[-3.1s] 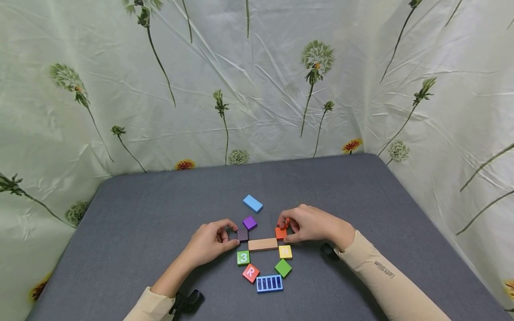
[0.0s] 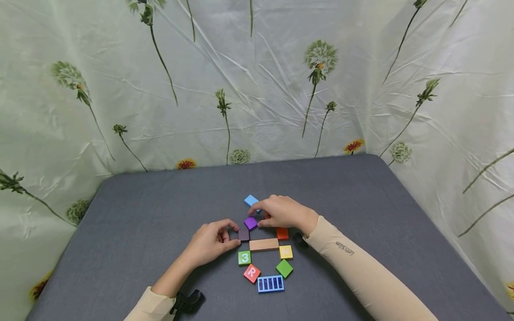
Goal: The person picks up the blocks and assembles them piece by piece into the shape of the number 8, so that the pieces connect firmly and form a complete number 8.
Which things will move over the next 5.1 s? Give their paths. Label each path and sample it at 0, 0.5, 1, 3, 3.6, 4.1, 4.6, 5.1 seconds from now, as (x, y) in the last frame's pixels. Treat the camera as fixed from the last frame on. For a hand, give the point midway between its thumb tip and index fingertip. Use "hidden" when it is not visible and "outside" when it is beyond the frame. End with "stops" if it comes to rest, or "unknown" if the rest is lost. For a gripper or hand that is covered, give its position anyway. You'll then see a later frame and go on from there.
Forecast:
right hand: (251, 223) (247, 222) (249, 219) (278, 216) (273, 218) stops

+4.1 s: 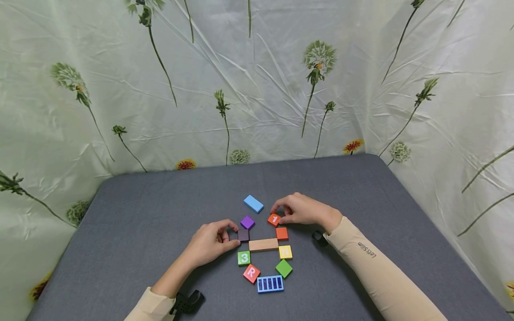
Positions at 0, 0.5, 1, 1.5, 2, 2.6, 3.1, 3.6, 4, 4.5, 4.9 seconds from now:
light blue rectangular block: (254, 203) (254, 203) (254, 203) (254, 203) (254, 203) (253, 203) (256, 205) (260, 209) (260, 211) stops
right hand: (273, 220) (273, 221) (273, 222) (275, 220) (265, 211) (256, 210) (262, 208) (266, 211) (261, 211) stops

